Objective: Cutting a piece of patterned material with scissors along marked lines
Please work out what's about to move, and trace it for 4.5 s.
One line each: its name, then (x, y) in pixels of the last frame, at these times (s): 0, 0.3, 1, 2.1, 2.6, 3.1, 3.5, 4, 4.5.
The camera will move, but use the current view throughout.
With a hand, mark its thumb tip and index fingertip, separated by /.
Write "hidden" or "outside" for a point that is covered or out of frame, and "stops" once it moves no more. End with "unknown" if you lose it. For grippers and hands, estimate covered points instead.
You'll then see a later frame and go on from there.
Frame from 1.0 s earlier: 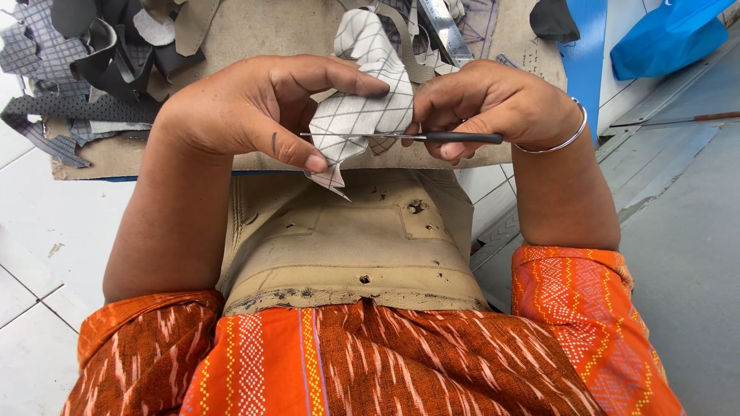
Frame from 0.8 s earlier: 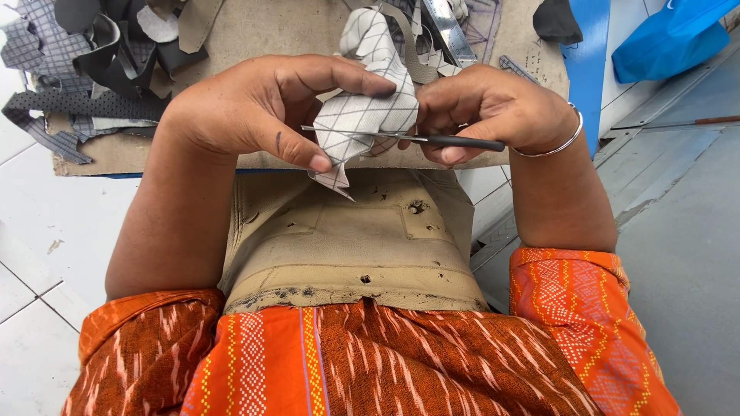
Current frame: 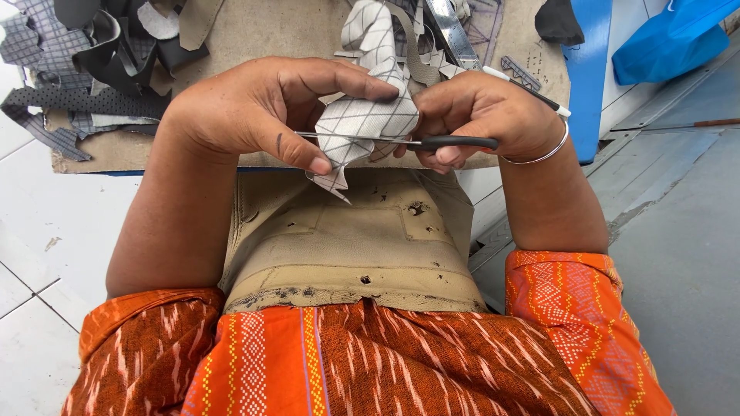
white grid-patterned material: (368, 102) (368, 99) (355, 43) (357, 43) (363, 38) (363, 41) (364, 40) (370, 40) (373, 44)
black and orange scissors: (407, 142) (399, 141) (393, 113) (378, 109) stops
left hand: (317, 174)/(387, 94) (318, 171)/(384, 88) (335, 68)/(310, 23) (361, 89)/(345, 83) (362, 86)/(342, 84) (356, 91)/(334, 90) (357, 91)/(334, 101) (347, 64)/(341, 62) (347, 72)/(336, 71)
right hand: (446, 159)/(400, 149) (441, 160)/(396, 145) (419, 152)/(387, 120) (396, 154)/(366, 115) (393, 149)/(368, 113) stops

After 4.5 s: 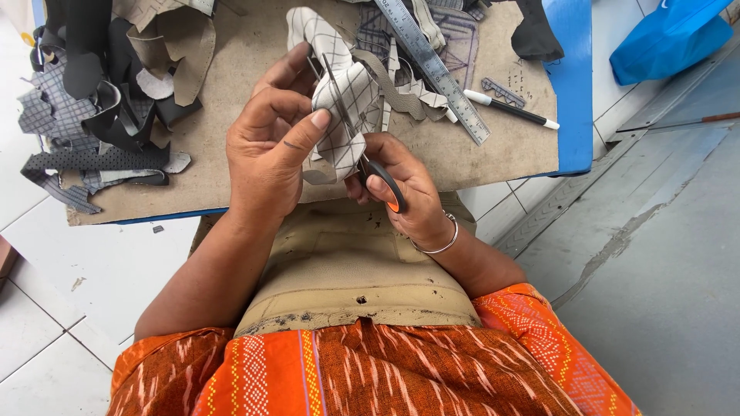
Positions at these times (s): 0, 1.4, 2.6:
white grid-patterned material: (343, 90) (324, 77) (328, 85)
left hand: (322, 118)/(312, 118) (320, 106)/(309, 115) (340, 128)/(332, 134)
right hand: (373, 181)/(353, 152) (376, 182)/(355, 147) (380, 173)/(365, 139)

